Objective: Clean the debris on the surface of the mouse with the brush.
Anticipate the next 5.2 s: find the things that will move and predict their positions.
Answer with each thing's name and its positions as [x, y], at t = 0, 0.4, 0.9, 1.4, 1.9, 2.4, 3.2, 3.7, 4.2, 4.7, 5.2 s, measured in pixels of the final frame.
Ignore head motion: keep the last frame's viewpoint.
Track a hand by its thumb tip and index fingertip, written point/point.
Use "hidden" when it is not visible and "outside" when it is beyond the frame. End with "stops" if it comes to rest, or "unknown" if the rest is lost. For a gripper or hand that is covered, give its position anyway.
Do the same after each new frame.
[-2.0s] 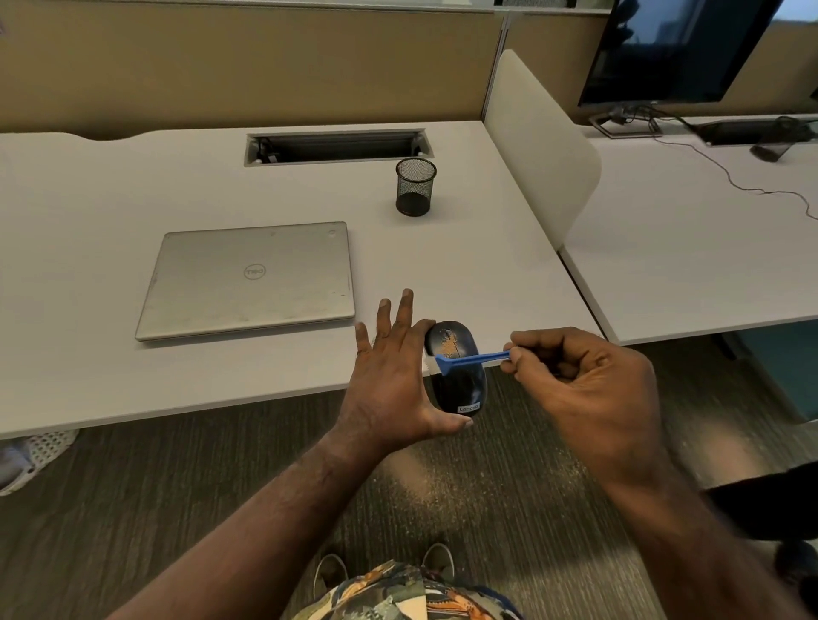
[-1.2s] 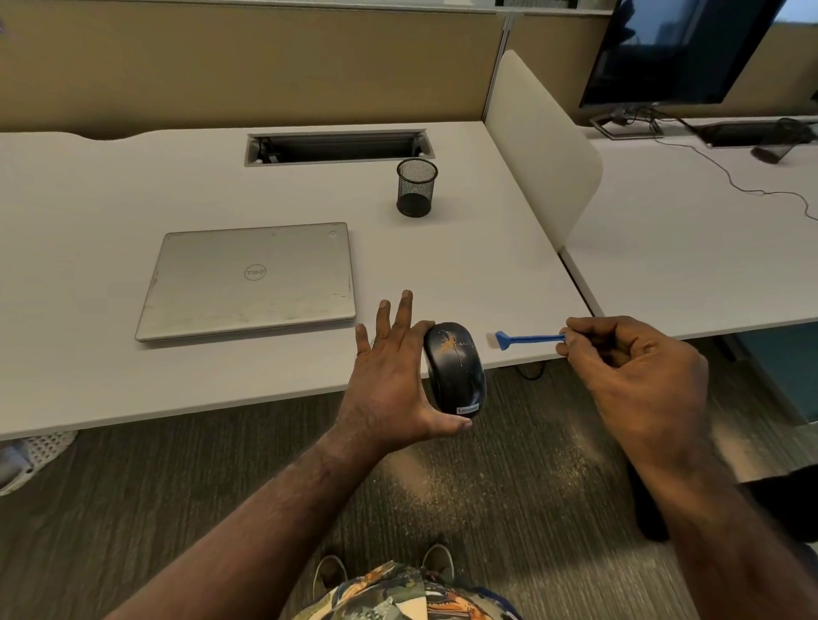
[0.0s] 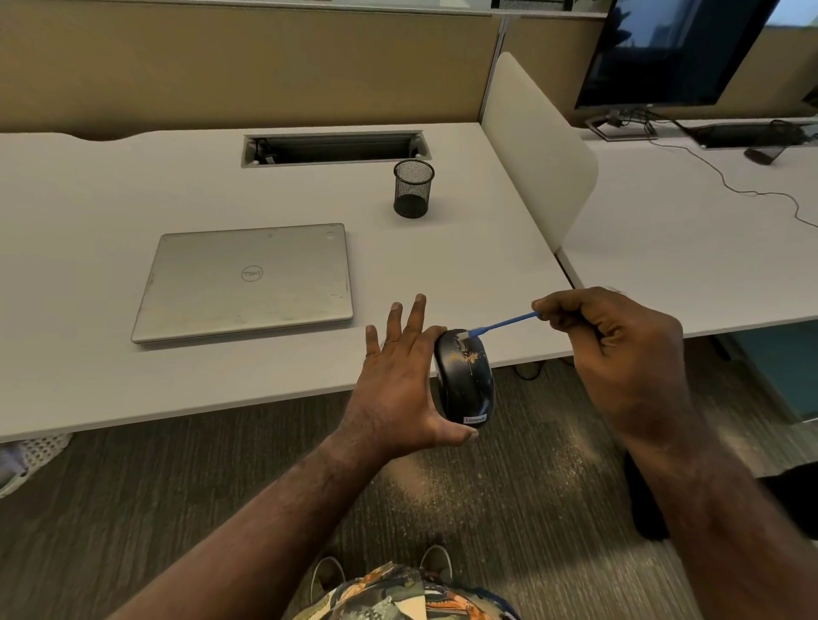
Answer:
black computer mouse: [464, 377] [462, 378] [462, 377] [464, 379] [463, 379] [462, 377] [464, 375] [461, 372] [459, 370] [455, 368] [451, 364]
small blue brush: [501, 323] [502, 321] [497, 326] [500, 320] [495, 331] [497, 334] [494, 320] [498, 331] [504, 337] [518, 341] [514, 341]
left hand: [479, 432]/[448, 319] [477, 432]/[444, 320] [478, 430]/[445, 318] [482, 433]/[449, 319] [481, 433]/[448, 319] [479, 432]/[444, 318] [478, 429]/[446, 316] [477, 425]/[443, 314] [478, 424]/[441, 313] [475, 423]/[436, 311] [469, 416]/[429, 308]
right hand: [565, 316]/[546, 298] [567, 313]/[550, 296] [558, 316]/[540, 301] [563, 313]/[546, 293] [558, 322]/[539, 304] [559, 324]/[541, 307] [554, 314]/[538, 296] [559, 324]/[541, 306] [567, 327]/[545, 311] [580, 327]/[557, 313] [582, 334]/[558, 314]

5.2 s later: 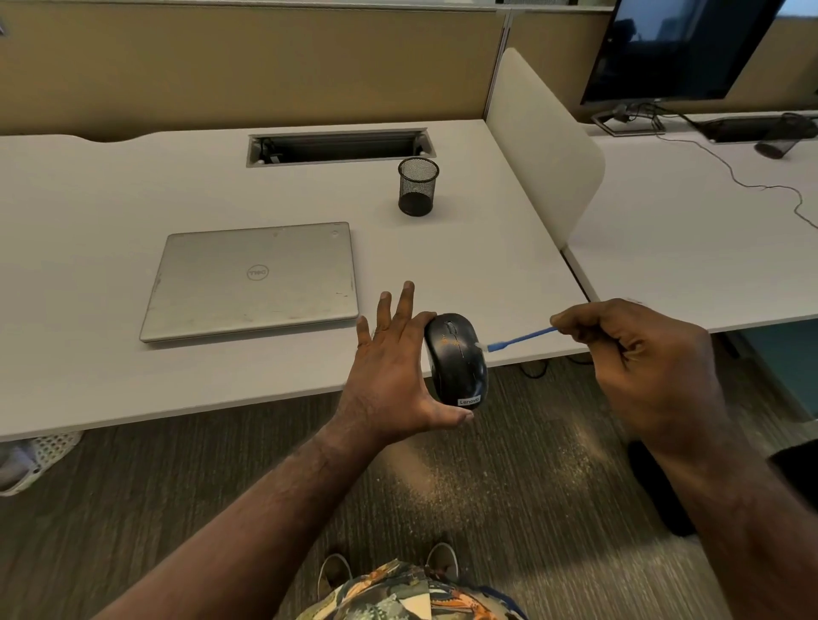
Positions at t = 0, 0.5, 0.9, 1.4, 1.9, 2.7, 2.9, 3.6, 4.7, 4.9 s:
small blue brush: [520, 339] [517, 342] [484, 344] [514, 331] [491, 324] [508, 339] [512, 312] [502, 327] [523, 325] [503, 338]
right hand: [588, 332]/[564, 312] [574, 333]/[560, 318] [530, 336]/[525, 310] [549, 327]/[552, 299] [542, 328]/[528, 309] [572, 325]/[555, 311] [575, 312]/[557, 292] [562, 321]/[542, 305] [570, 322]/[565, 300] [568, 340]/[550, 321]

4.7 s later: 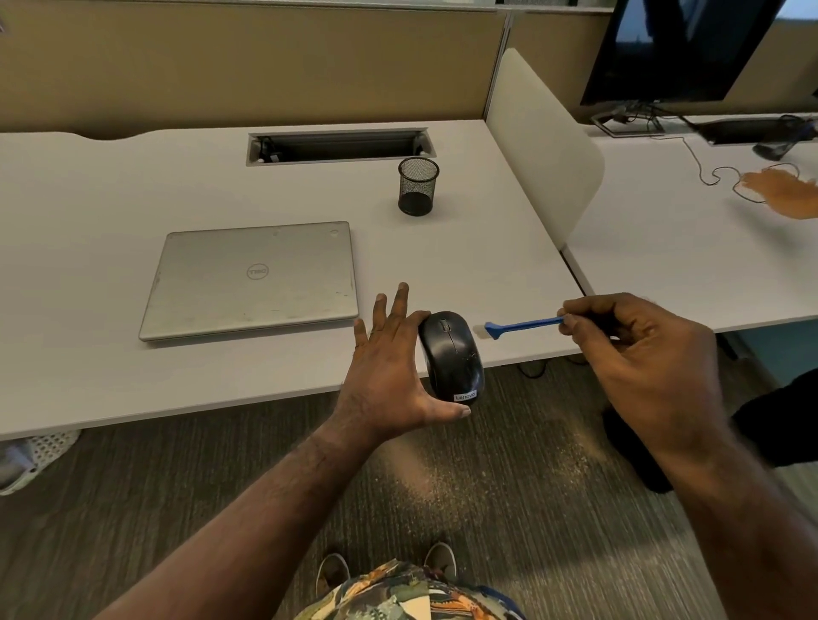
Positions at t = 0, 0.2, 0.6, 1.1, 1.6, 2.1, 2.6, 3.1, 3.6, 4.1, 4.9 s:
small blue brush: [524, 325] [504, 338] [507, 335] [499, 339] [499, 368] [490, 362] [519, 326] [500, 338] [518, 328] [524, 351] [487, 350]
right hand: [571, 322]/[566, 300] [569, 340]/[551, 321] [573, 338]/[557, 318] [572, 339]/[550, 323] [559, 359]/[551, 337] [537, 365]/[537, 339] [562, 335]/[561, 310] [561, 324]/[542, 309] [588, 319]/[568, 300] [598, 342]/[574, 324] [538, 354]/[538, 328]

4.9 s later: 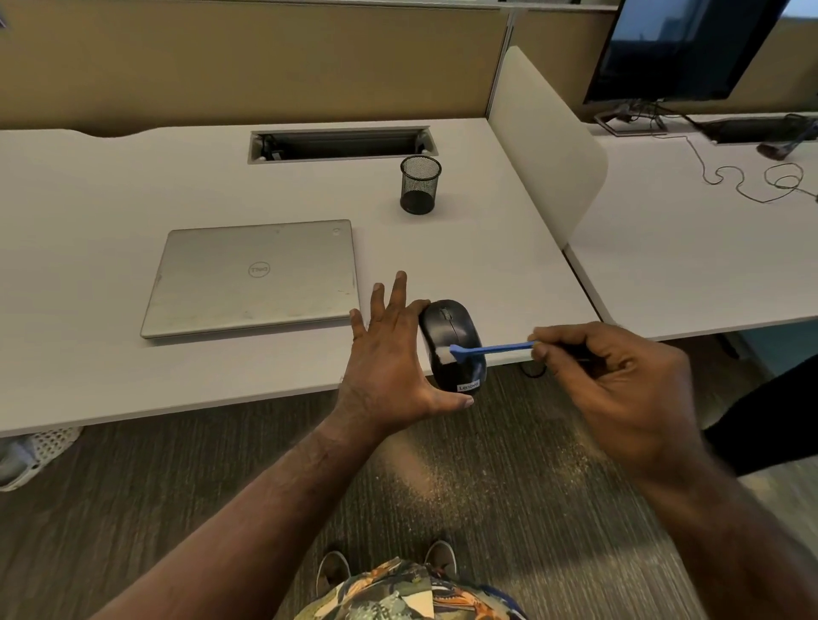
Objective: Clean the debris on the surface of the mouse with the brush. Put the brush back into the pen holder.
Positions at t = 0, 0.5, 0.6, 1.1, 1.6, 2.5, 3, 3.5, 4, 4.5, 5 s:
black computer mouse: [452, 346] [450, 348] [447, 348] [448, 351] [454, 351] [457, 360] [451, 349] [436, 322] [426, 300] [423, 295] [424, 294]
small blue brush: [489, 349] [505, 349] [515, 356] [516, 361] [511, 335] [504, 355] [567, 339] [568, 320] [547, 297] [538, 291] [526, 283]
left hand: [473, 400]/[426, 294] [470, 402]/[422, 297] [470, 400]/[421, 297] [470, 404]/[422, 299] [474, 404]/[431, 299] [471, 413]/[437, 307] [469, 398]/[430, 302] [451, 361]/[419, 288] [433, 330]/[412, 275] [429, 324]/[411, 273] [429, 322]/[404, 264]
right hand: [541, 353]/[541, 327] [577, 346]/[560, 331] [595, 346]/[565, 328] [588, 352]/[568, 334] [576, 335]/[564, 318] [573, 345]/[552, 332] [631, 332]/[620, 317] [623, 316]/[617, 300] [597, 300]/[593, 285] [583, 291]/[580, 282] [568, 283]/[566, 276]

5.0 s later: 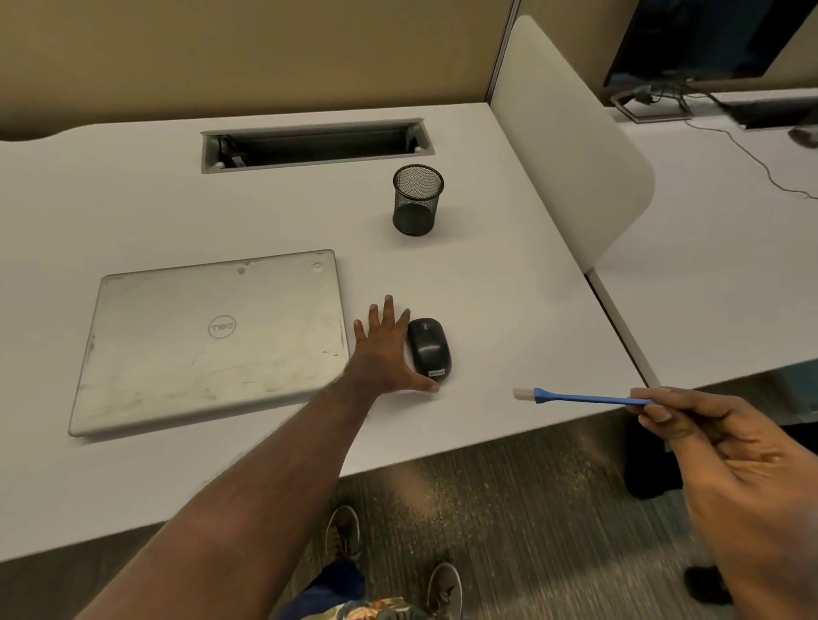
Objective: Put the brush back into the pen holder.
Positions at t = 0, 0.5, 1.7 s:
small blue brush: [587, 399] [527, 292] [413, 194]
left hand: [438, 386]/[403, 307] [316, 326]/[291, 289] [249, 322]/[230, 305]
right hand: [656, 418]/[643, 392] [582, 288]/[586, 272] [426, 179]/[431, 172]

